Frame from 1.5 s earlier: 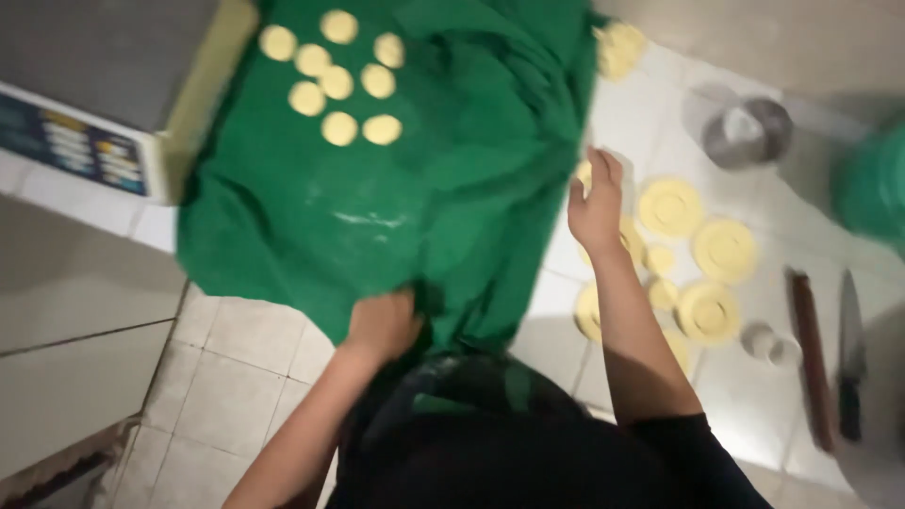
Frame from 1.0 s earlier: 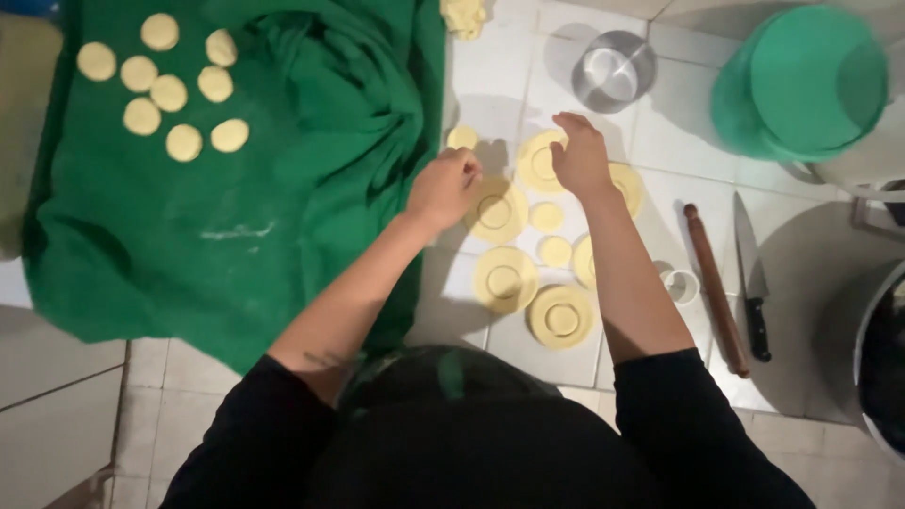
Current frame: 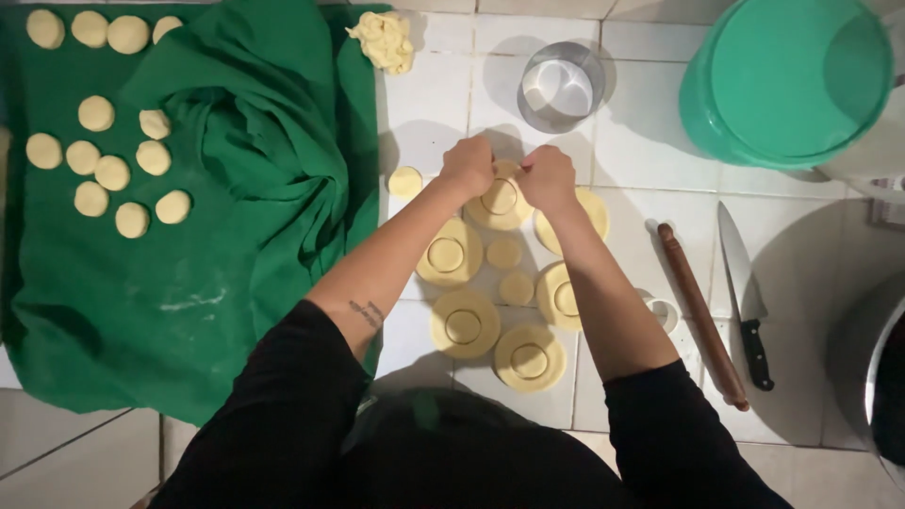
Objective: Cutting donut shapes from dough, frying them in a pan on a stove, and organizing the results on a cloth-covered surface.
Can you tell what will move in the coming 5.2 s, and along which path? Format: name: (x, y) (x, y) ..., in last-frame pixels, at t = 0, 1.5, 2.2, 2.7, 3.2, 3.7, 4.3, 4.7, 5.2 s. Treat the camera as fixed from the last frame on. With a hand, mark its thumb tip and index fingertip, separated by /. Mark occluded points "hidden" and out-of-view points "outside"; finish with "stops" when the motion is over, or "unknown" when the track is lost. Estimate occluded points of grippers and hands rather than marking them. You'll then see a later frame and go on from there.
dough ring: (499, 197) (516, 209) (514, 200) (476, 204) (476, 211) (499, 231) (417, 187) (272, 262) outside
small dough disc: (499, 197) (514, 210) (512, 200) (497, 187) (501, 185) (520, 196) (518, 171) (518, 159) (518, 159)
left hand: (493, 168)/(488, 166) (513, 197)/(505, 185) (516, 170)/(518, 186) (427, 159)/(510, 163) (458, 176)/(509, 150) (498, 206)/(505, 212) (437, 195)/(417, 180) (289, 259)/(282, 234) (30, 213)/(23, 201)
right hand: (520, 172)/(524, 169) (537, 198)/(545, 190) (525, 194)/(536, 162) (506, 185)/(520, 156) (505, 193)/(519, 179) (518, 197)/(519, 185) (524, 170)/(527, 153) (338, 259)/(328, 244) (80, 201)/(67, 189)

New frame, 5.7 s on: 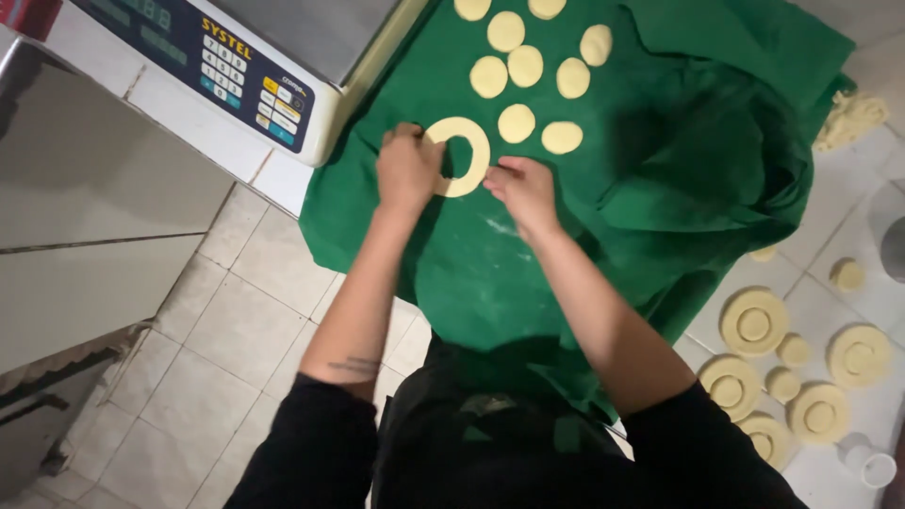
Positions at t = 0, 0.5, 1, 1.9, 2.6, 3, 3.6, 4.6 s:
dough ring: (454, 156) (432, 143) (430, 151) (437, 164) stops
dough ring: (754, 322) (754, 322) (754, 322) (727, 288) (762, 297) (792, 306) (523, 198) (464, 173)
dough ring: (727, 389) (727, 389) (727, 389) (727, 389) (727, 389) (727, 389) hidden (723, 352)
left hand: (438, 139)/(419, 127) (414, 121)/(395, 114) (451, 185)/(422, 160) (762, 272)/(761, 251) (766, 286)/(766, 265) (797, 304)/(781, 296) (524, 225)/(513, 212) (723, 351)/(745, 313)
right hand: (493, 167)/(498, 155) (502, 187)/(509, 175) (680, 289)/(683, 280) (760, 275)/(764, 268) (823, 313)/(827, 305) (859, 327)/(863, 310) (574, 218)/(573, 195) (753, 338)/(756, 319)

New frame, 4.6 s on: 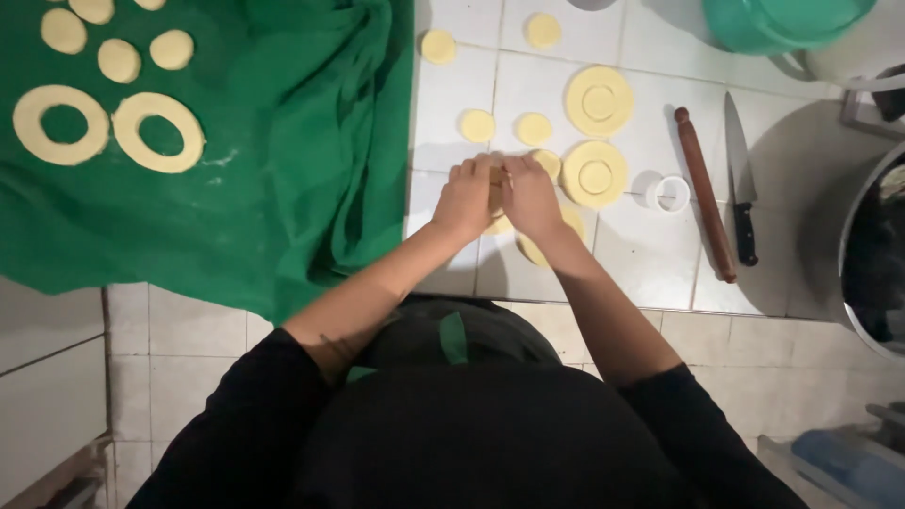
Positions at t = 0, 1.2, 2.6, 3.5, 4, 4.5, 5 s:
dough ring: (495, 206) (494, 220) (166, 200) (177, 232) stops
dough ring: (600, 100) (600, 100) (600, 100) (600, 100) (579, 106) (593, 101) (618, 134)
left hand: (489, 204)/(488, 158) (471, 208)/(467, 196) (137, 212)/(87, 204) (545, 106)/(540, 81) (565, 80)/(562, 52) (581, 91)/(579, 79) (574, 120)/(579, 96)
right hand: (508, 180)/(503, 160) (516, 217)/(514, 204) (349, 179)/(347, 166) (590, 50)/(596, 18) (580, 81)/(582, 76) (617, 88)/(621, 77) (659, 156)/(666, 129)

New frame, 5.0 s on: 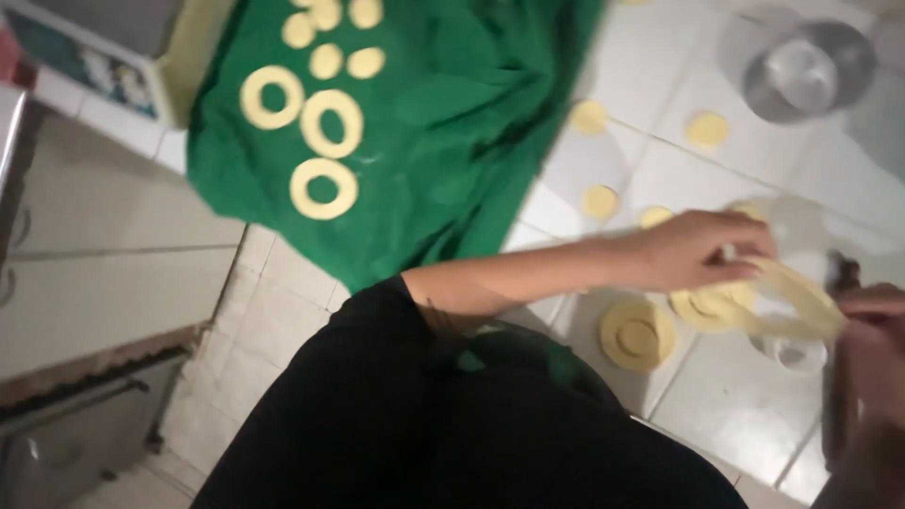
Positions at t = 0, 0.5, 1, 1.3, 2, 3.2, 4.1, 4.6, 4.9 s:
dough ring: (785, 300) (495, 262) (266, 199) (218, 172) (200, 158) (178, 127) (191, 108) stops
dough ring: (711, 303) (711, 303) (711, 303) (711, 303) (711, 303) (711, 303) (711, 303) (685, 313) (673, 317)
left hand: (752, 271)/(766, 252) (259, 168)/(241, 170) (193, 190)/(206, 199) (153, 184)/(140, 196) (221, 148)/(224, 146) (277, 158)/(247, 133) (444, 207)/(441, 186) (677, 296)/(690, 280) (676, 281)/(672, 271)
right hand: (817, 338)/(834, 316) (582, 263)/(525, 216) (342, 161)/(331, 168) (281, 135)/(266, 158) (276, 161)/(274, 154) (403, 214)/(408, 191) (702, 303)/(723, 285) (717, 305)/(725, 295) (701, 304)/(704, 303)

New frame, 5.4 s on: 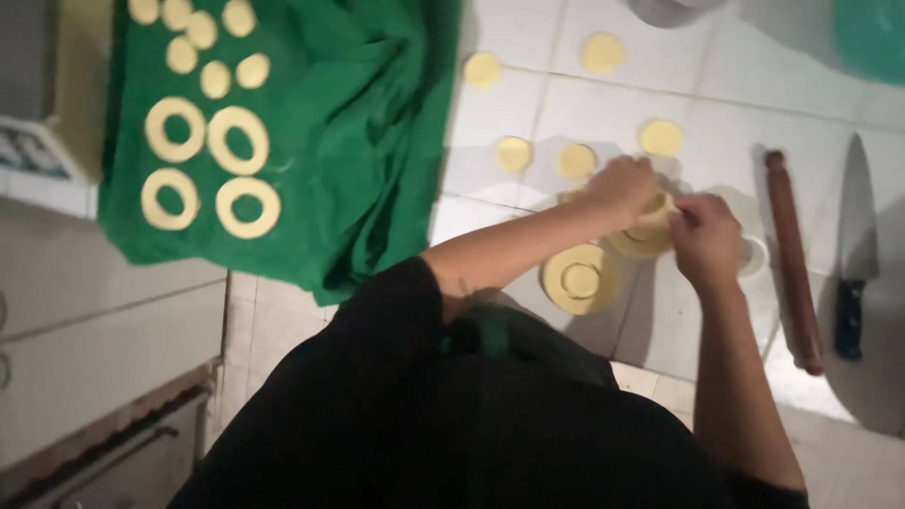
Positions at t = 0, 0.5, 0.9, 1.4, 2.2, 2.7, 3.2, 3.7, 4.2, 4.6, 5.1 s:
dough ring: (643, 223) (570, 282) (341, 207) (274, 168) (216, 162) (275, 157) (273, 150) (321, 142) (292, 134) (293, 128) (289, 112)
small dough disc: (643, 226) (559, 300) (343, 260) (317, 214) (463, 99) (514, 90) stops
green cloth: (283, 106) (283, 106) (283, 106) (283, 106) (283, 106) (283, 106) (283, 103) (263, 129) stops
left hand: (637, 196)/(638, 179) (548, 266)/(560, 250) (322, 202)/(370, 155) (269, 174)/(275, 121) (209, 163)/(234, 114) (254, 146)/(283, 123) (265, 133)/(275, 111) (308, 122)/(320, 118) (304, 150)/(266, 116) (344, 168)/(318, 135) (342, 138)/(314, 113)
right hand: (672, 213)/(679, 206) (616, 278)/(620, 262) (396, 152)/(389, 143) (353, 202)/(338, 167) (487, 104)/(478, 84) (303, 128)/(297, 129) (390, 195)/(387, 105) (360, 134)/(360, 124) (360, 160)/(365, 135) (401, 197)/(399, 178) (465, 199)/(467, 185)

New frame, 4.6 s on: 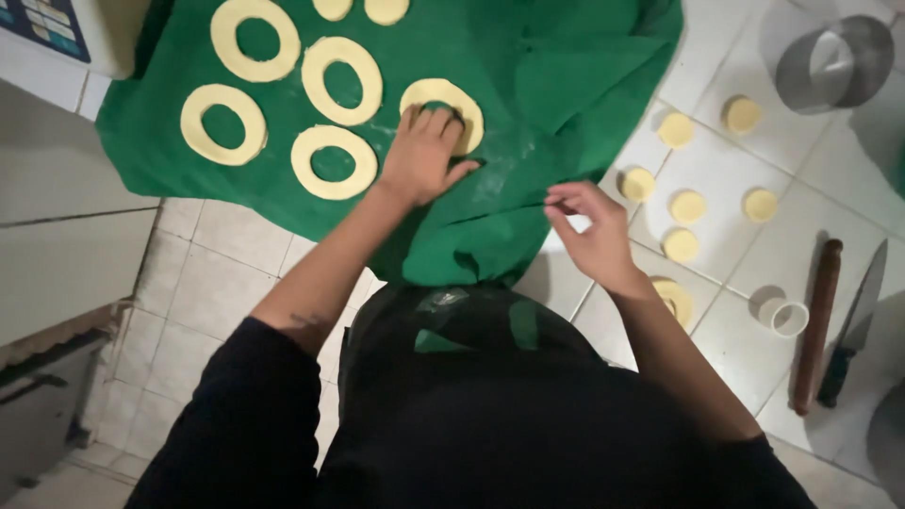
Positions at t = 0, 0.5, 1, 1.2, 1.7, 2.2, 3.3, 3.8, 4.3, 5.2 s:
dough ring: (441, 117) (440, 100) (449, 135) stops
dough ring: (669, 304) (669, 304) (669, 304) (669, 304) (728, 343) (733, 340) (451, 198) (445, 184) (447, 183) (426, 204)
left hand: (472, 166)/(455, 128) (478, 138)/(454, 105) (570, 212)/(572, 191) (647, 278)/(660, 262) (660, 282)/(663, 265) (661, 286)/(663, 273) (445, 200)/(427, 167) (425, 195)/(415, 165) (476, 230)/(462, 200) (534, 233)/(532, 206)
right hand: (546, 213)/(552, 194) (614, 229)/(619, 217) (709, 288)/(720, 278) (693, 306)/(707, 288) (677, 290)/(685, 285) (682, 299)/(692, 284) (467, 180)/(456, 168) (467, 182)/(467, 137) (496, 256)/(499, 230) (648, 281)/(675, 253)

